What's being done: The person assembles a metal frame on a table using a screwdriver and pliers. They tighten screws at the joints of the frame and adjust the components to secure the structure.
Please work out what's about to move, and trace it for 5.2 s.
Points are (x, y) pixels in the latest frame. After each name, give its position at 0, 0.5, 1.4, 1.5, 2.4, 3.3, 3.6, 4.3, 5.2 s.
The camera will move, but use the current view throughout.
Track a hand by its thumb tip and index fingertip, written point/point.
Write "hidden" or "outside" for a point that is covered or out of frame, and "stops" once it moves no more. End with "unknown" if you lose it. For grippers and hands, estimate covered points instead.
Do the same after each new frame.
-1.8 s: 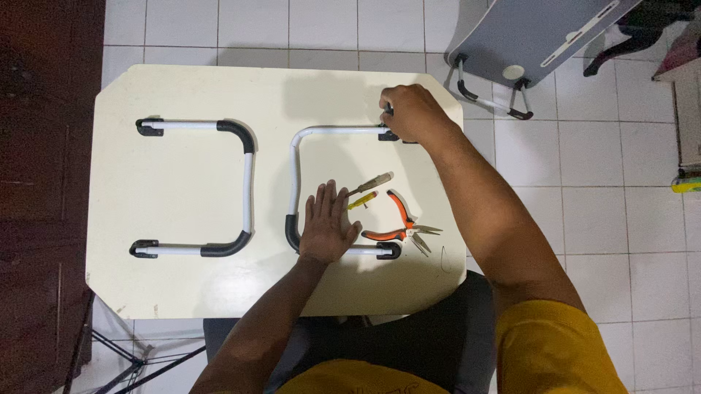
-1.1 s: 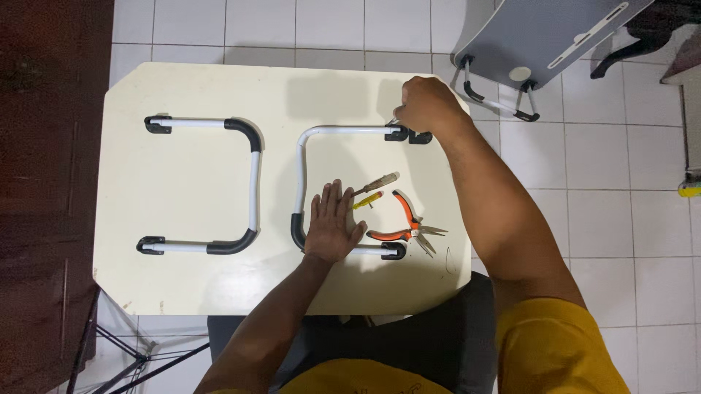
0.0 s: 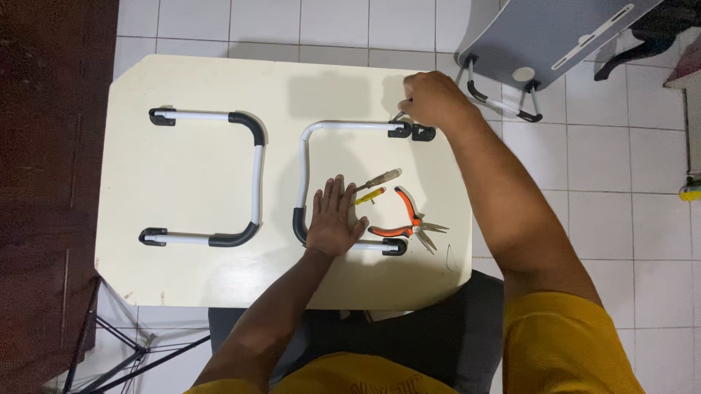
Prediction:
right hand: (404, 108)/(414, 102) (401, 96)/(415, 77) (402, 90)/(418, 66) (408, 94)/(413, 76) (406, 87)/(414, 66) (416, 89)/(425, 66) (413, 82)/(431, 56) (400, 91)/(422, 55) (410, 79)/(425, 75)

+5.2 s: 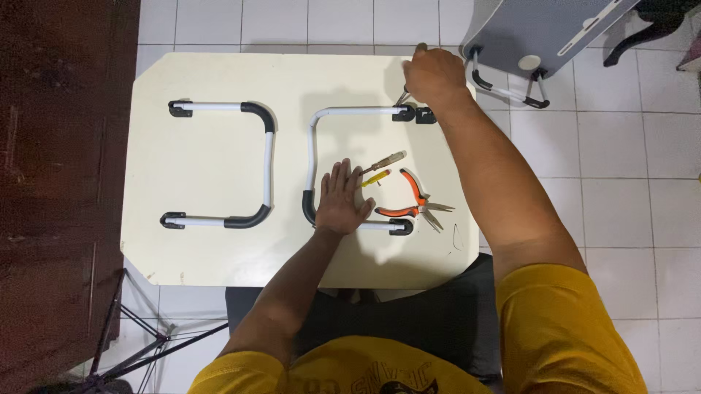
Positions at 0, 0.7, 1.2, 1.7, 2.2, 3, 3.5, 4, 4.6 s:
blue-handled screwdriver: (407, 89) (406, 89) (405, 87) (408, 83) (450, 119) (456, 136) (461, 135) (453, 136) (449, 104)
white U-shaped leg frame with one black corner: (312, 164) (312, 164) (312, 164) (312, 164) (312, 164) (314, 138) (328, 150) stops
left hand: (371, 201)/(355, 167) (371, 202)/(355, 167) (370, 201)/(353, 167) (371, 202)/(355, 166) (362, 178)/(352, 150) (388, 92)/(379, 89) (399, 82)/(387, 84) (377, 136)/(372, 121) (347, 195)/(326, 165)
right hand: (408, 67)/(423, 62) (401, 79)/(421, 48) (407, 66)/(419, 63) (407, 88)/(410, 72) (456, 117)/(456, 117) (475, 142)/(471, 142) (478, 142)/(474, 141) (465, 143)/(468, 137) (458, 101)/(468, 99)

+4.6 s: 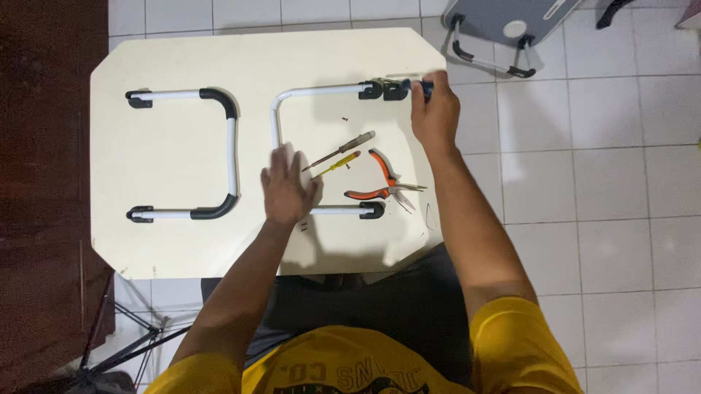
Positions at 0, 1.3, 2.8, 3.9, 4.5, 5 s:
blue-handled screwdriver: (407, 85) (397, 66) stops
left hand: (315, 181)/(292, 153) (284, 191)/(269, 164) stops
right hand: (416, 82)/(426, 79) (404, 44)/(413, 39) (390, 43)/(407, 43) (399, 39)/(416, 31) (392, 54)/(400, 38) (394, 51)/(404, 41)

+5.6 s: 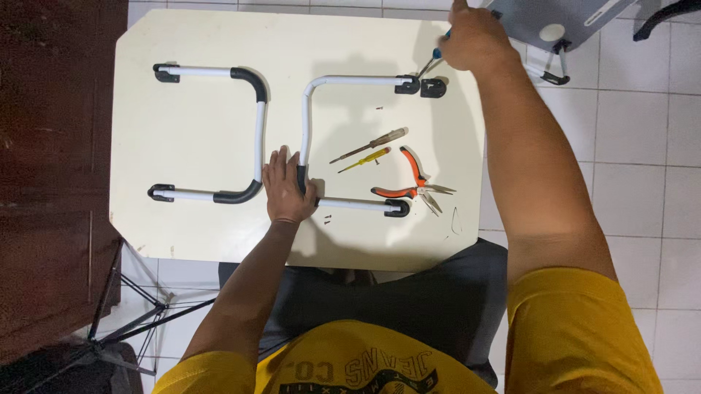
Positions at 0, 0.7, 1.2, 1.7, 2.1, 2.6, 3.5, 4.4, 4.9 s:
blue-handled screwdriver: (437, 53) (427, 49) (426, 50) (429, 49) (423, 59) (426, 58) (431, 57) (426, 59) (428, 53)
clear-handled tester screwdriver: (371, 144) (371, 144) (371, 144) (371, 144) (371, 144) (381, 133) (391, 137) stops
left hand: (309, 183)/(295, 153) (307, 182)/(293, 152) (308, 182)/(294, 151) (308, 181)/(293, 151) (319, 176)/(292, 142) (354, 112)/(332, 73) (373, 85)/(371, 65) (406, 87)/(403, 74) (404, 89)/(399, 78)
right hand: (447, 33)/(460, 16) (434, 28)/(441, 10) (430, 33)/(437, 6) (433, 32)/(441, 14) (427, 38)/(438, 23) (433, 35)/(444, 25) (434, 34)/(445, 10) (426, 42)/(430, 14) (424, 46)/(444, 25)

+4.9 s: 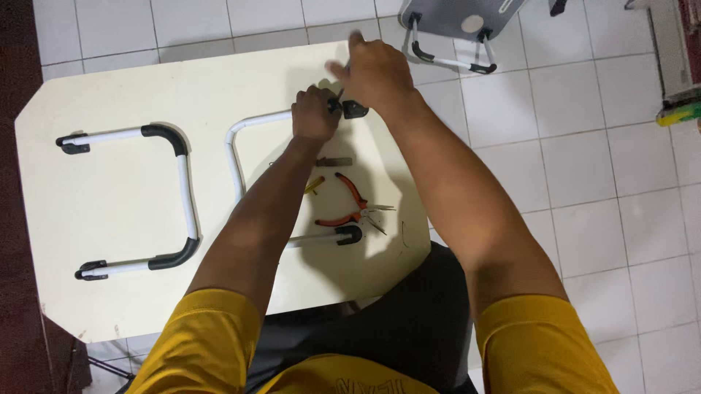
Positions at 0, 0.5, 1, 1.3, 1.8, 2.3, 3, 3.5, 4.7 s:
blue-handled screwdriver: (347, 79) (345, 77) (347, 85) (389, 91) (376, 209) (425, 208) (422, 203) (418, 203) (432, 170)
white U-shaped leg frame with one black corner: (237, 178) (237, 178) (237, 178) (237, 178) (259, 190) (254, 170) (229, 150) (258, 149) (258, 149)
cream tabletop board: (222, 186) (222, 186) (222, 186) (222, 186) (222, 186) (222, 186) (222, 186) (222, 186) (248, 203)
left hand: (339, 112)/(332, 101) (334, 107)/(329, 101) (335, 108)/(327, 100) (316, 123)/(310, 120) (271, 218)/(260, 204) (261, 208)/(251, 206) (240, 183)/(238, 177) (253, 212)/(235, 200) (147, 300)/(156, 308)
right hand: (341, 73)/(357, 51) (339, 67)/(350, 62) (350, 73)/(351, 69) (413, 79)/(415, 75) (387, 232)/(373, 218) (409, 216)/(407, 218) (407, 214)/(406, 216) (408, 212)/(409, 215) (422, 172)/(437, 164)

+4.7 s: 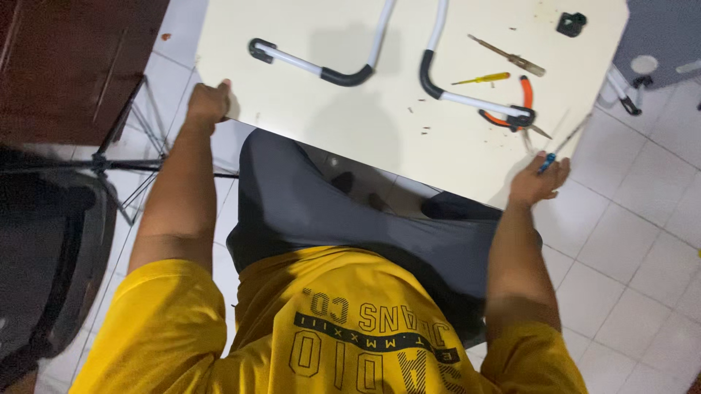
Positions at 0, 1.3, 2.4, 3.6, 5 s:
blue-handled screwdriver: (553, 155) (301, 79) (282, 62) (293, 68) (293, 76)
cream tabletop board: (405, 60) (395, 45) stops
left hand: (229, 81)/(226, 96) (284, 107)/(255, 68) (292, 108)/(267, 70) (292, 114)/(269, 82) (296, 104)/(269, 69)
right hand: (547, 149)/(557, 155) (305, 84)/(311, 69) (273, 62)/(284, 51) (283, 75)/(296, 62) (291, 58)/(315, 67)

